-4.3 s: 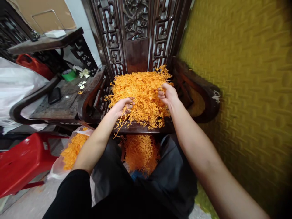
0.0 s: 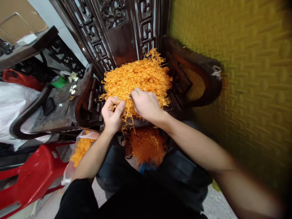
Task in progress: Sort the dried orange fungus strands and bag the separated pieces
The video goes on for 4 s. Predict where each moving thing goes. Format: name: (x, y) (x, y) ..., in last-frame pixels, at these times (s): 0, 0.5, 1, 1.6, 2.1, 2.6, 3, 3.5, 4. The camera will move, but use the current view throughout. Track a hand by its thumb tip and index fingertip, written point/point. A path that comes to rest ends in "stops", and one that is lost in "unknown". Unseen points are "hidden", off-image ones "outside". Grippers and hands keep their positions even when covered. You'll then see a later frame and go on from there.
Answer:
handful of small orange pieces: (151, 90) (146, 94) (96, 126) (53, 154) hidden hidden hidden hidden hidden
left hand: (125, 104)/(121, 108) (156, 128)/(154, 117) (134, 102)/(134, 100) (51, 147)/(60, 146) (89, 153)/(83, 151) (75, 148)/(70, 143) (150, 118)/(150, 103) (141, 109)/(144, 105) (130, 90)/(127, 90)
right hand: (135, 98)/(134, 98) (140, 86)/(140, 86) (139, 83)/(121, 97) (118, 110)/(110, 99) unknown

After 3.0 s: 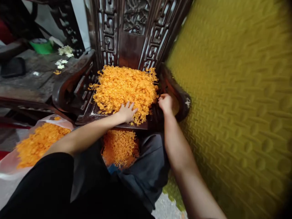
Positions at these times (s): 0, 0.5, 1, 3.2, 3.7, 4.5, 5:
branched orange sprig: hidden hidden hidden (206, 38) (128, 108) (122, 104) (122, 104)
left hand: (134, 120)/(138, 108) (130, 110)/(132, 107) (126, 90)/(123, 89) (113, 81)/(111, 84) (128, 94)/(129, 93) (128, 100)/(122, 94) (116, 85)/(114, 89)
right hand: (159, 96)/(157, 95) (154, 93)/(154, 88) (153, 82)/(150, 83) (252, 11)/outside (126, 80)/(124, 79) (125, 95)/(126, 94) (130, 97)/(133, 102)

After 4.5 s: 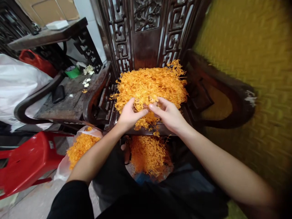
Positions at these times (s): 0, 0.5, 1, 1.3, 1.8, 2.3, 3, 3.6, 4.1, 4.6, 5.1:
branched orange sprig: (146, 114) (145, 114) (150, 118) (149, 122) (159, 121) (155, 122) (163, 120) (154, 117) (158, 119) (159, 117) (165, 122)
handful of small orange pieces: hidden hidden hidden hidden hidden hidden (196, 88) hidden hidden hidden (205, 85)
left hand: (152, 110)/(144, 103) (136, 96)/(135, 99) (148, 104)/(143, 115) (155, 108)/(151, 119) (158, 111)/(154, 120) (156, 107)/(148, 118) (160, 103)/(157, 111) (147, 91)/(144, 99) (152, 100)/(137, 98) (161, 107)/(147, 108) (154, 106)/(140, 106)
right hand: (148, 106)/(149, 102) (153, 104)/(158, 109) (167, 97)/(161, 87) (157, 104)/(158, 107) (168, 100)/(162, 92) (159, 101)/(156, 91) (205, 71)/(194, 78) (167, 109)/(164, 112) (165, 98)/(163, 96) (165, 91)/(164, 103) (210, 69)/(203, 84)

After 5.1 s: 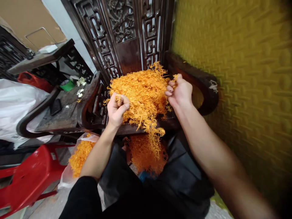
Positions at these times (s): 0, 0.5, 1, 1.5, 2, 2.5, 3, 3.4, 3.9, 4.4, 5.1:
branched orange sprig: (142, 116) (140, 113) (145, 117) (146, 114) (144, 113) (142, 114) (139, 119) (138, 113) (133, 112) (131, 113) (135, 113)
handful of small orange pieces: (175, 81) (160, 97) hidden hidden hidden hidden hidden hidden hidden hidden hidden
left hand: (131, 104)/(121, 105) (129, 100)/(121, 104) (147, 114)/(141, 114) (147, 108)/(145, 105) (150, 109)/(142, 107) (137, 96)/(132, 100) (142, 105)/(133, 109) (135, 105)/(127, 105) (129, 101)/(123, 102) (122, 97)/(117, 101) (128, 103)/(118, 105)
right hand: (176, 68)/(173, 80) (156, 90)/(160, 92) (149, 92)/(150, 97) (154, 91)/(151, 98) (153, 90)/(151, 97) (141, 98)/(139, 90) (163, 77)/(159, 86) (148, 96)/(155, 95) (136, 96)/(141, 104) (132, 105)/(139, 109) (145, 92)/(147, 98)

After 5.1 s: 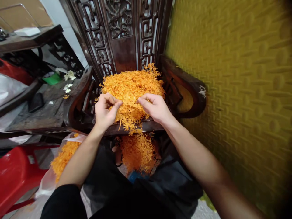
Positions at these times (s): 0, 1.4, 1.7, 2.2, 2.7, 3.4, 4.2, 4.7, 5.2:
branched orange sprig: (130, 114) (132, 119) (133, 125) (100, 97) hidden hidden hidden hidden hidden
handful of small orange pieces: hidden hidden hidden hidden hidden hidden hidden (162, 92) (143, 113)
branched orange sprig: hidden hidden hidden hidden hidden (125, 113) (131, 123) (128, 117) (131, 111)
left hand: (123, 102)/(112, 104) (124, 116)/(120, 119) (128, 123)/(118, 125) (100, 90)/(96, 94) (108, 89)/(106, 84) (124, 101)/(122, 104) (134, 117)/(131, 96) (130, 106)/(123, 105) (125, 107)/(129, 98)
right hand: (141, 92)/(142, 99) (134, 100)/(132, 109) (151, 77)/(151, 89) (127, 98)/(124, 97) (123, 98)/(124, 103) (141, 83)/(140, 89) (128, 110)/(126, 107) (159, 79)/(159, 85) (133, 105)/(131, 96)

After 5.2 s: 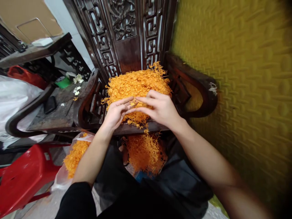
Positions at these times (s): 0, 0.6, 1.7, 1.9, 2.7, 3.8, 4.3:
handful of small orange pieces: (149, 113) (120, 144) hidden hidden hidden (158, 96) hidden
branched orange sprig: (136, 112) (127, 102) (138, 115) (137, 114) (132, 107) (135, 110) (138, 111)
left hand: (130, 108)/(134, 99) (122, 97)/(118, 95) (142, 109)/(130, 108) (143, 107)/(128, 106) (132, 103)/(122, 95) (132, 103)/(124, 97) (138, 103)/(129, 98)
right hand: (138, 105)/(136, 97) (123, 143)/(126, 143) (137, 100)/(138, 102) (140, 95)/(142, 100) (137, 98)/(137, 96) (150, 94)/(152, 90) (134, 104)/(136, 104)

